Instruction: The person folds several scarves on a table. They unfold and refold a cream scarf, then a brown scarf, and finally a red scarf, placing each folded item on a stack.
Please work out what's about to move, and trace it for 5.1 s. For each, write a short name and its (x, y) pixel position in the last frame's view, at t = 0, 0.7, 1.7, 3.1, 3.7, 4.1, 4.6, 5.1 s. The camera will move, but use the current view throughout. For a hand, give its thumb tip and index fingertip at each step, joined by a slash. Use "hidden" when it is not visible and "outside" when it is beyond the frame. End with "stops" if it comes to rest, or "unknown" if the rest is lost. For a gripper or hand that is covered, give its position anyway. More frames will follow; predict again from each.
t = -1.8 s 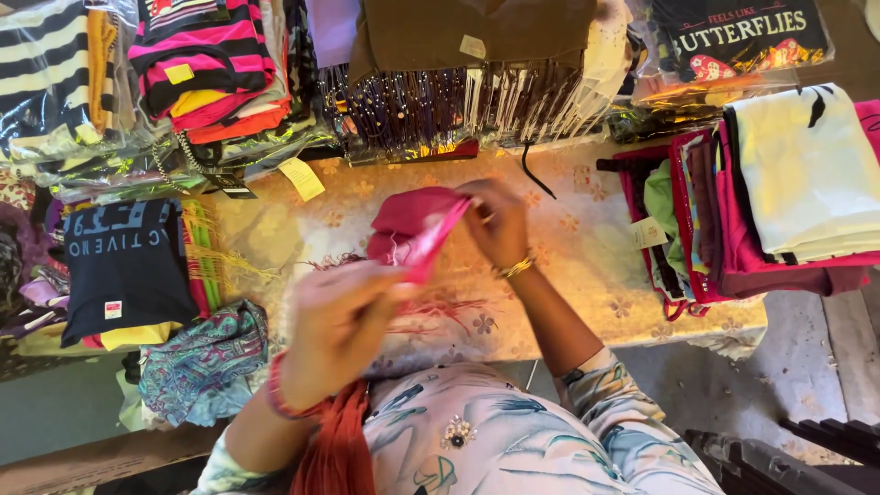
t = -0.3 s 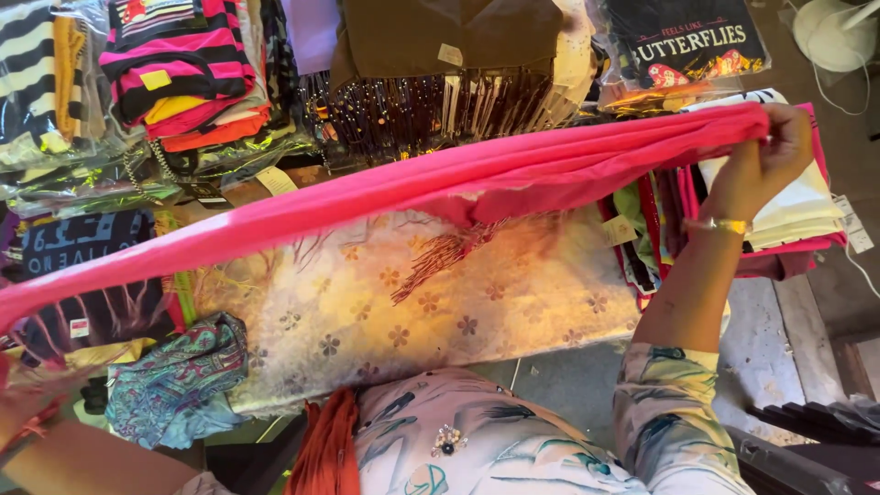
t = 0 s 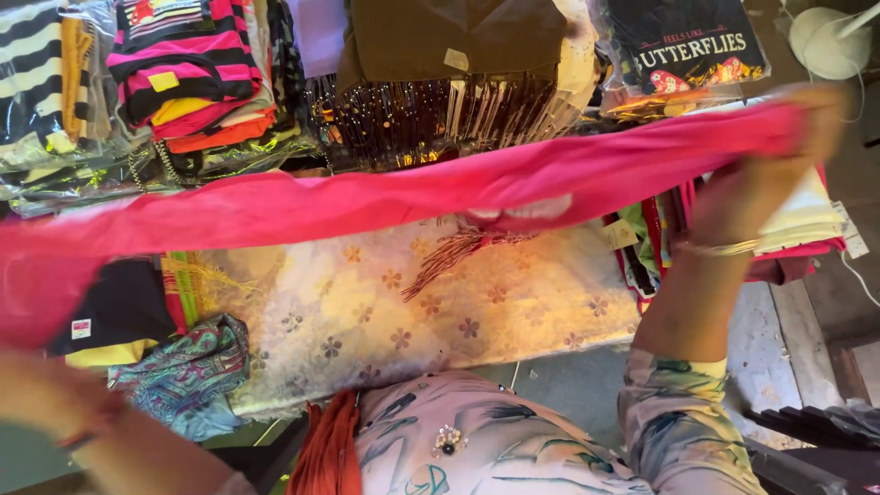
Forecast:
red fringed tie-dye scarf: (406, 197) (407, 261) (377, 195) (398, 154) (448, 262) (437, 246) (432, 258) (411, 309)
left hand: (104, 279)/(78, 270) (450, 352)/(438, 312) (186, 191)/(184, 178) (318, 301)/(305, 267) (56, 345)/(64, 350) unknown
right hand: (738, 124)/(749, 121) (491, 337)/(476, 321) (593, 192)/(585, 175) (738, 166)/(733, 153) (846, 195)/(830, 180) (872, 191)/(846, 169) (871, 222)/(846, 200) (840, 186)/(815, 160)

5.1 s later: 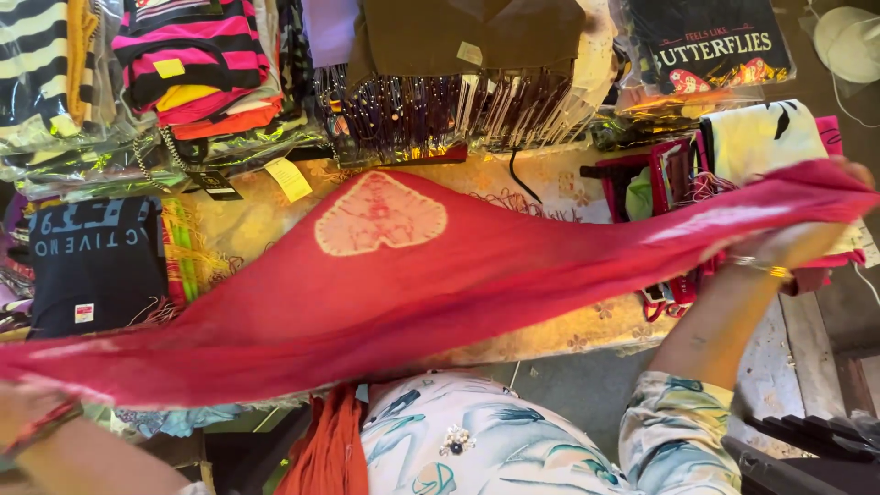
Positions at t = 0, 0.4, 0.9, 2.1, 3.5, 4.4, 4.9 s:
red fringed tie-dye scarf: (413, 296) (382, 230) (401, 223) (403, 237) (411, 263) (404, 248) (407, 267)
right hand: (866, 192)/(842, 163) (594, 181)/(584, 176) (539, 268)/(546, 230) (516, 226)/(516, 213) (541, 284)/(539, 268) (578, 240)/(577, 236) (594, 281)/(589, 276)

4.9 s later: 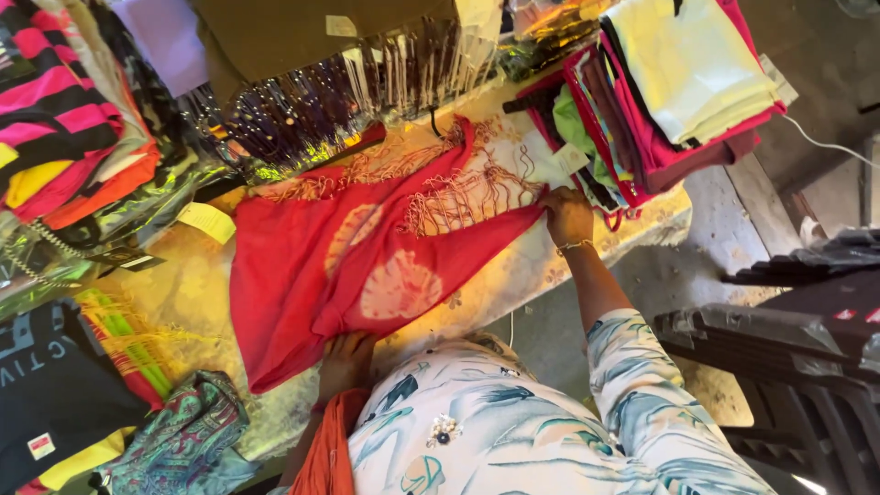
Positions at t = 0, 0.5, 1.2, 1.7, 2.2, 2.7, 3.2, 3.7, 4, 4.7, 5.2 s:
left hand: (376, 366)/(375, 335) (367, 349)/(364, 331) (311, 339)/(288, 318) (245, 347)/(244, 332) (389, 317)/(387, 300) (397, 297)/(397, 291) (399, 286)/(395, 275) (411, 260)/(408, 251) (439, 274)/(435, 267) (433, 311)/(443, 294) (438, 315)/(439, 305)
right hand: (548, 206)/(542, 203) (503, 186)/(499, 179) (465, 86)/(463, 93) (537, 148)/(548, 128) (534, 218)/(547, 190) (538, 215)/(554, 182) (545, 207)/(553, 192) (545, 205)/(545, 196) stops

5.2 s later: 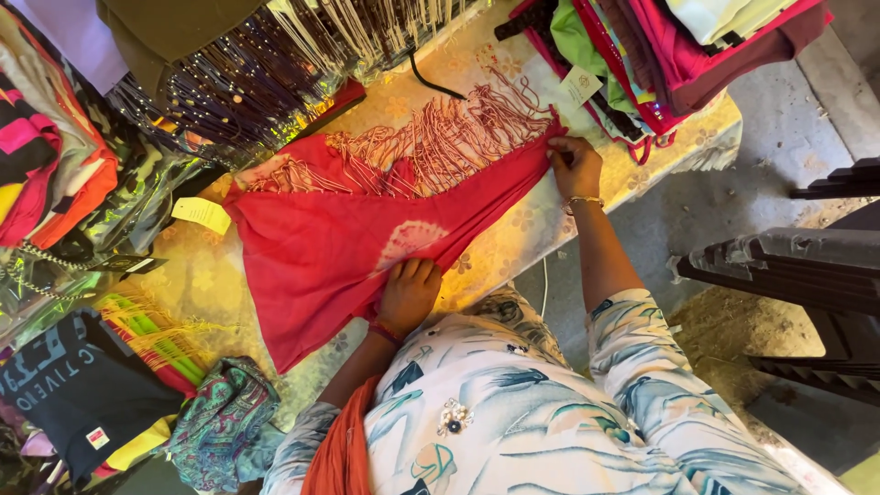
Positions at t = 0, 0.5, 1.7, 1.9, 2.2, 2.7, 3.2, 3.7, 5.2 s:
red fringed tie-dye scarf: (364, 237) (360, 233) (314, 228) (298, 227) (300, 234) (293, 251) (306, 212) (330, 208) (323, 215)
left hand: (436, 284)/(437, 273) (430, 279)/(433, 268) (296, 296)/(290, 292) (258, 294)/(257, 293) (281, 280)/(275, 274) (184, 302)/(179, 298) (197, 284)/(207, 276) (218, 325)/(210, 293) (197, 341)/(191, 336)
right hand: (549, 152)/(552, 140) (507, 189)/(507, 164) (458, 197)/(460, 189) (457, 193)/(460, 186) (438, 215)/(440, 207) (443, 203)/(448, 195) (502, 129)/(509, 123) (553, 94)/(561, 89) (548, 94)/(559, 90)

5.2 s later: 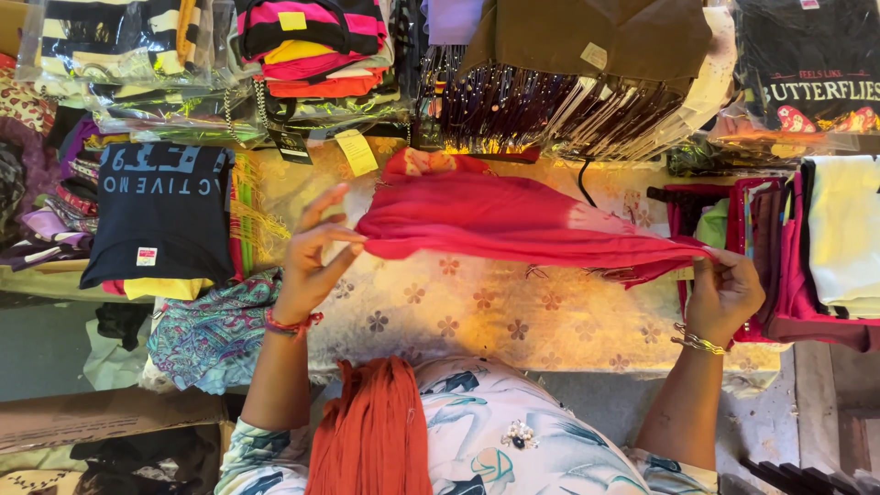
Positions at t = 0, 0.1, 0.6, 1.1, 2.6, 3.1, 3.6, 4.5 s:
red fringed tie-dye scarf: (509, 223) (509, 222) (516, 231) (448, 133) (394, 182) (359, 171) (483, 228) (506, 255)
left hand: (359, 245)/(361, 239) (344, 245)/(346, 240) (361, 270)/(352, 251) (236, 164)/(211, 130) (161, 182)/(151, 163) (303, 367)/(294, 345) (459, 385)/(471, 364) (427, 381)/(422, 370)
right hand: (698, 252)/(708, 254) (696, 253)/(707, 254) (709, 243)/(716, 243) (760, 207)/(765, 200) (625, 156)/(608, 141) (632, 130)/(619, 114) (674, 203)/(669, 187) (655, 259)/(680, 236)

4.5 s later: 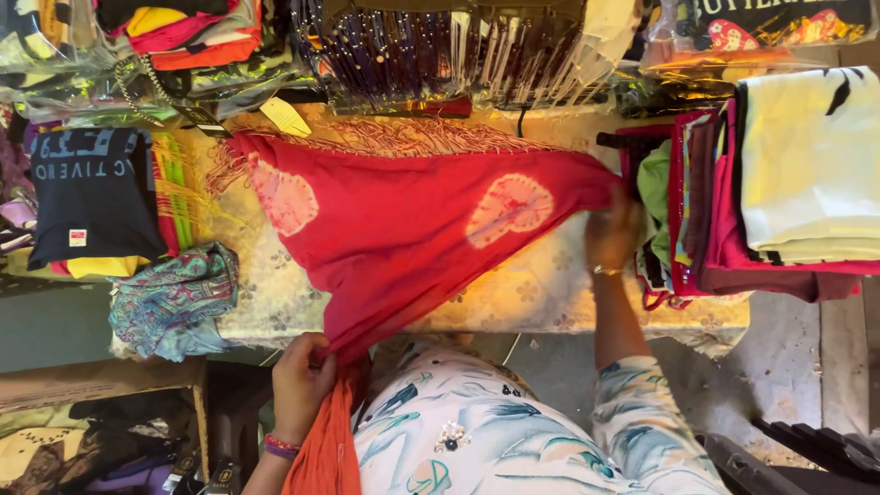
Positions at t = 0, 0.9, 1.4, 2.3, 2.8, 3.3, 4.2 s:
red fringed tie-dye scarf: (413, 220) (423, 214) (418, 212) (405, 212) (451, 209) (451, 212) (467, 212)
left hand: (329, 354)/(322, 343) (370, 211)/(376, 196) (313, 201)/(294, 187) (253, 172)/(244, 143) (458, 257)/(470, 223) (391, 274)/(396, 261) (401, 263)/(401, 242)
right hand: (595, 210)/(616, 183) (493, 288)/(491, 274) (484, 287)/(488, 262) (434, 281)/(429, 251) (503, 211)/(506, 203) (497, 162)/(502, 137) (541, 216)/(580, 204)

